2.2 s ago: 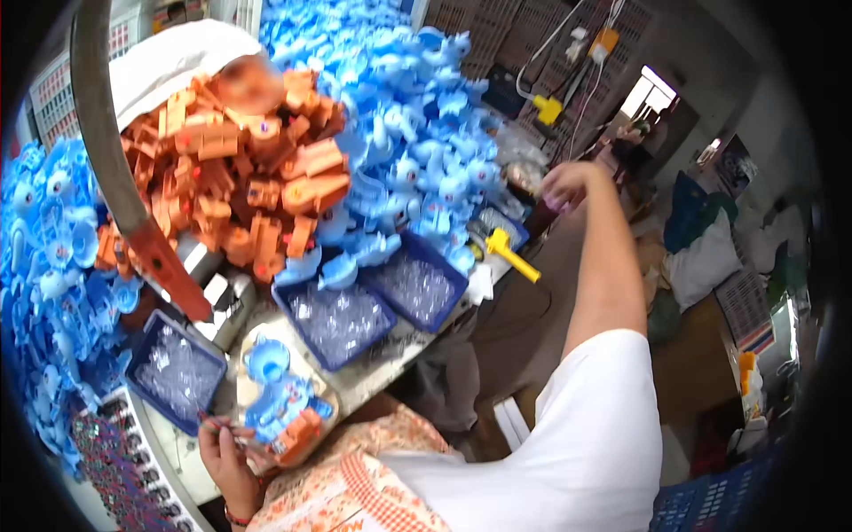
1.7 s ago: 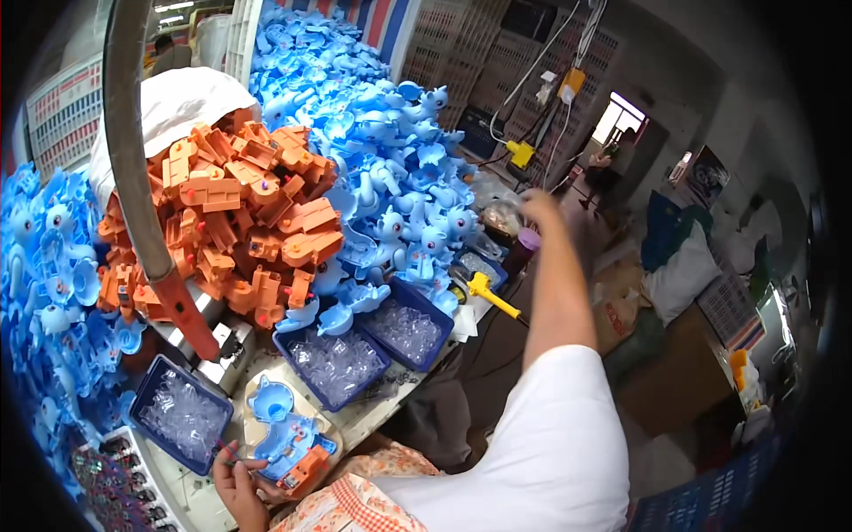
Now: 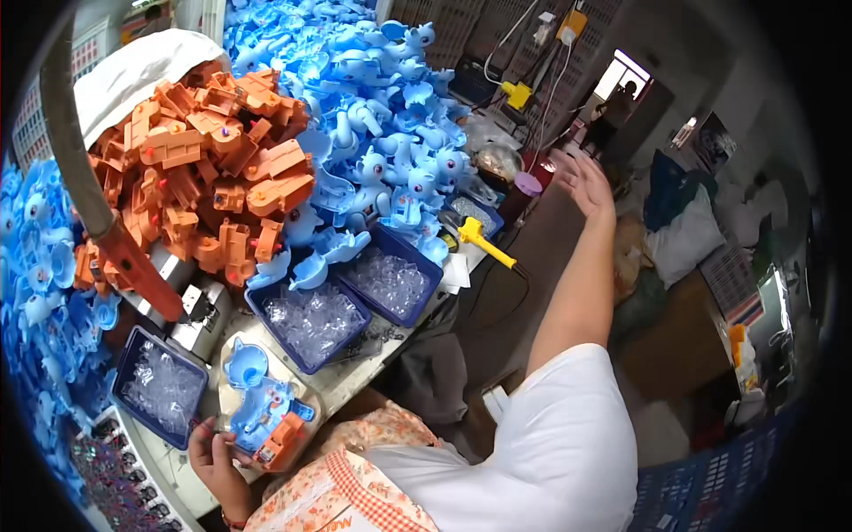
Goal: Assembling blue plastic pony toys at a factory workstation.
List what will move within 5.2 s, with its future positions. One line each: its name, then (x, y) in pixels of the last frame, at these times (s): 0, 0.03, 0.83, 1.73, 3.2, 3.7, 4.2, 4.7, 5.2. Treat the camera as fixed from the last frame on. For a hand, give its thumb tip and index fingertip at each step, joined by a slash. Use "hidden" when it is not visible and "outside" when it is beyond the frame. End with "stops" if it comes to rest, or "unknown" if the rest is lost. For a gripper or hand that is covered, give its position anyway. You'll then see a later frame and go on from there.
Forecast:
wire harness with small speaker: (210, 432) (213, 430) (214, 432) (215, 433) (220, 442) (219, 434) (228, 444) (226, 416) (224, 431)
left hand: (211, 445)/(204, 429) (214, 441)/(206, 426) (220, 439)/(211, 423) (224, 441)/(215, 427) (231, 450)/(215, 434) (225, 444)/(212, 426) (235, 452)/(219, 433) (241, 430)/(226, 407) (240, 431)/(222, 408)
right hand: (582, 167)/(571, 162) (577, 167)/(569, 162) (508, 195)/(489, 179) (502, 188)/(488, 169) (477, 171)/(467, 160) (486, 170)/(483, 158) (515, 147)/(520, 137) (226, 388)/(206, 369) (241, 401)/(230, 391)

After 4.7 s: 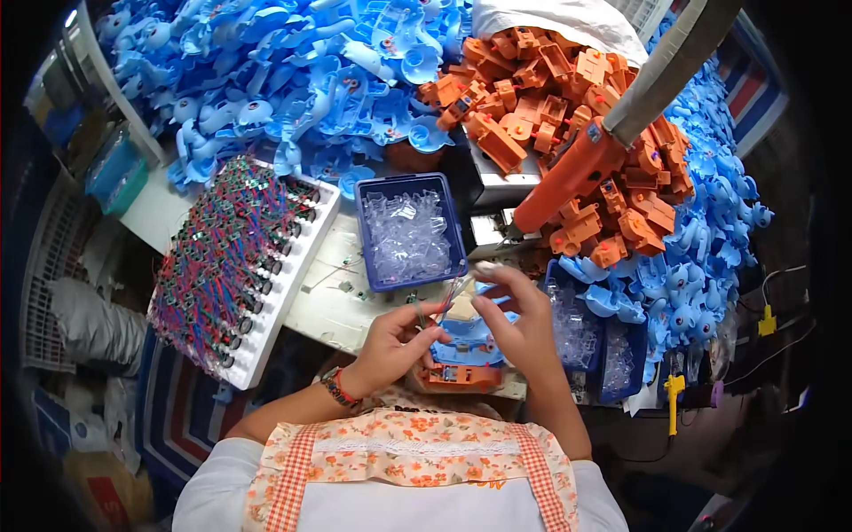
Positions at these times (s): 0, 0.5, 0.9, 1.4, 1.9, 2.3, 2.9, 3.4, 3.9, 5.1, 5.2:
orange gearbox module: (463, 376) (463, 376) (463, 376) (463, 376) (463, 376) (463, 376) (463, 376) (463, 376) (461, 374) (477, 352) (478, 352)
wire harness with small speaker: (437, 311) (421, 317) (424, 318) (425, 332) (433, 312) (441, 316) (442, 318) (438, 315) (446, 287) (436, 286) (436, 286)
left hand: (435, 332)/(444, 305) (435, 333)/(444, 303) (435, 330)/(443, 307) (443, 354)/(442, 346) (443, 328)/(438, 322) (447, 336)/(444, 333) (452, 335)/(448, 330) (446, 338)/(442, 333) (453, 312)/(449, 306) (437, 368)/(447, 326) (454, 380)/(464, 334)
right hand: (477, 301)/(480, 273) (466, 319)/(470, 304) (475, 318)/(464, 308) (467, 339)/(467, 333) (477, 332)/(476, 325) (474, 342)/(474, 336) (480, 339)/(476, 333) (500, 357)/(500, 339) (481, 388)/(479, 359) (493, 379)/(478, 356) (491, 378)/(478, 356)

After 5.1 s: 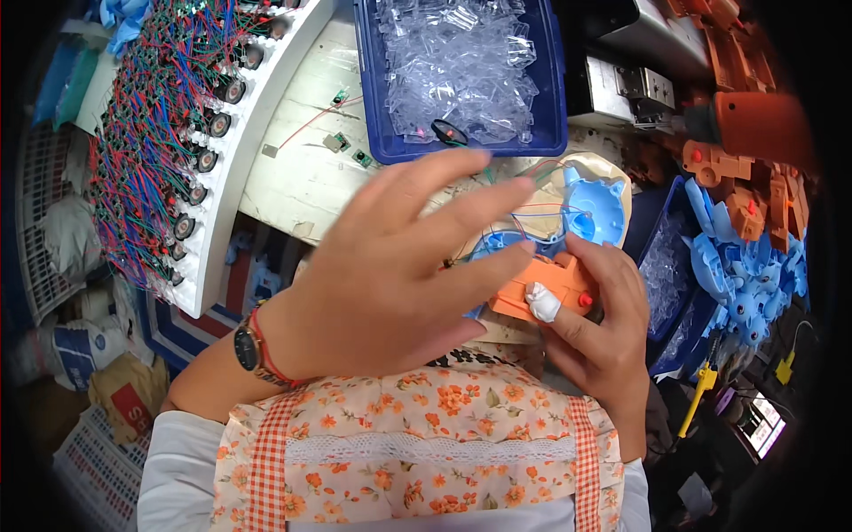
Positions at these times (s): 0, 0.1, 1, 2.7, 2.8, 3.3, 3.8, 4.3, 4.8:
orange gearbox module: (539, 286) (540, 287) (541, 280) (511, 295) (511, 295) (508, 288) (509, 287) (536, 275) (525, 276)
left hand: (474, 317)/(508, 250) (497, 340)/(532, 269) (517, 317)/(518, 256) (463, 264)/(458, 269) (463, 263)/(458, 269) (461, 258)/(448, 256) (477, 267)/(446, 252) (480, 263)/(445, 246) (485, 263)/(441, 242)
right hand: (548, 328)/(540, 298) (546, 327)/(540, 298) (565, 312)/(589, 292) (503, 287)/(504, 268) (504, 288)/(504, 269) (505, 293)/(501, 275) (507, 290)/(499, 272) (592, 260)/(584, 241) (529, 292)/(537, 283)

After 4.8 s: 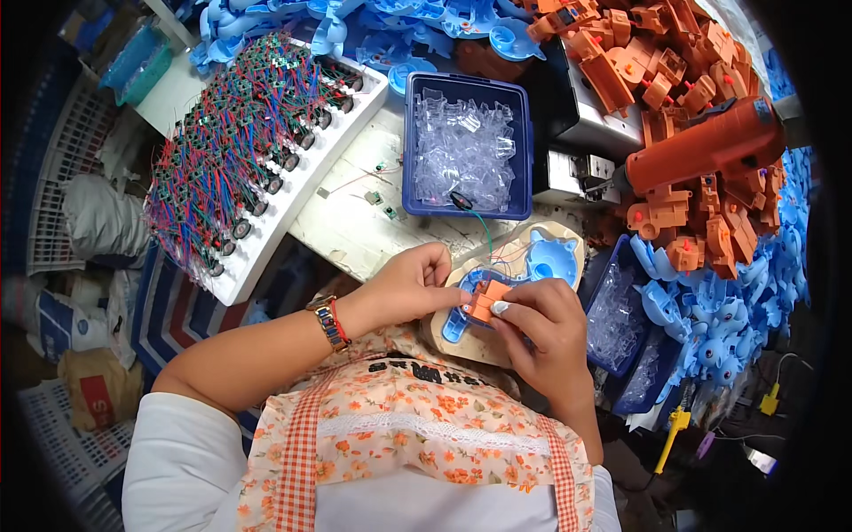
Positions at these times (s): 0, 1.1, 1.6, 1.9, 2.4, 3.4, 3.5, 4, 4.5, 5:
wire harness with small speaker: (482, 223) (482, 223) (482, 223) (484, 250) (506, 278) (509, 287) (508, 292) (515, 299) stops
left hand: (467, 301)/(435, 283) (460, 300)/(467, 255) (451, 290)/(454, 252) (462, 276)/(463, 255) (492, 280)/(495, 265) (494, 287)/(498, 278) (501, 292)/(503, 284) (490, 305)/(499, 289) (501, 303)/(505, 282) (503, 292)/(495, 281)
right hand: (499, 321)/(505, 310) (504, 339)/(529, 298) (526, 273)/(521, 250) (509, 251)/(504, 245) (535, 296)/(534, 275) (536, 290)/(538, 278) (537, 299)/(539, 284) (544, 321)/(546, 310) (540, 341)/(543, 316) (563, 334)/(569, 326)

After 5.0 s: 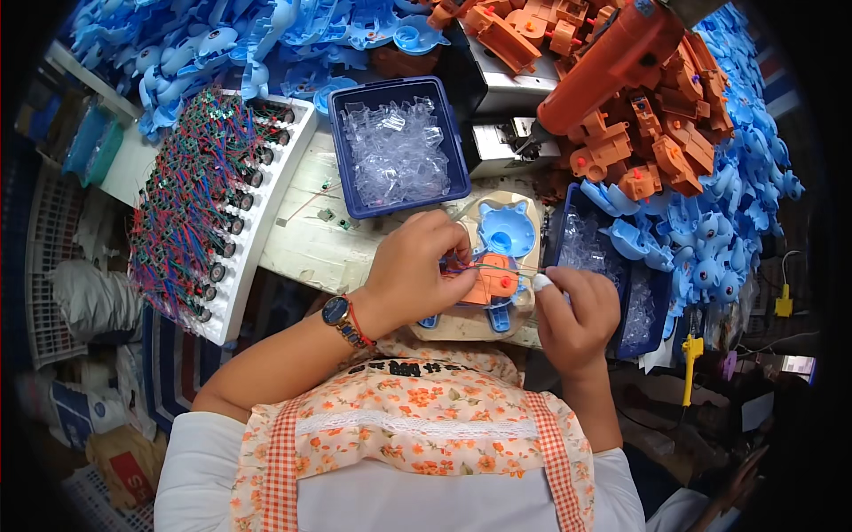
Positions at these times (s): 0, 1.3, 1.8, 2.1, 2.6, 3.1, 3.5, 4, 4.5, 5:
wire harness with small speaker: (482, 267) (494, 254) (490, 257) (492, 260) (492, 261) stops
left hand: (467, 268)/(456, 259) (469, 310)/(476, 296) (459, 310)/(473, 296) (456, 312)/(476, 300) (461, 308)/(477, 297) (462, 308)/(476, 296) (465, 307)/(478, 298) (477, 310)/(490, 295) (470, 311)/(484, 309) (471, 311)/(485, 306)
right hand: (537, 292)/(539, 282) (506, 249)/(512, 236) (509, 253)/(510, 240) (518, 265)/(506, 250) (524, 260)/(506, 243) (523, 273)/(511, 247) (509, 313)/(516, 302) (532, 309)/(535, 299) (530, 320)/(530, 310) (532, 299)/(539, 283)

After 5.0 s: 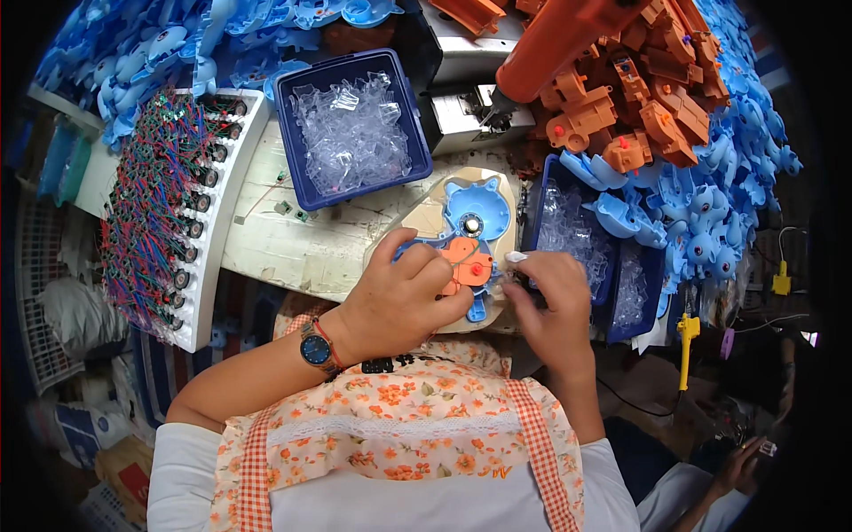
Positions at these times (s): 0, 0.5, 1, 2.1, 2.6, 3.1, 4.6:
left hand: (444, 301)/(459, 296) (444, 304)/(460, 297) (448, 299)/(453, 299) (413, 310)/(461, 295) (403, 304)/(449, 287) (387, 308)/(446, 283) (389, 293)/(438, 272)
right hand: (511, 285)/(518, 268) (505, 287)/(513, 281) (504, 285)/(506, 279) (491, 313)/(499, 294) (629, 285)/(642, 267) (650, 249)/(658, 221) (663, 278)/(669, 258)

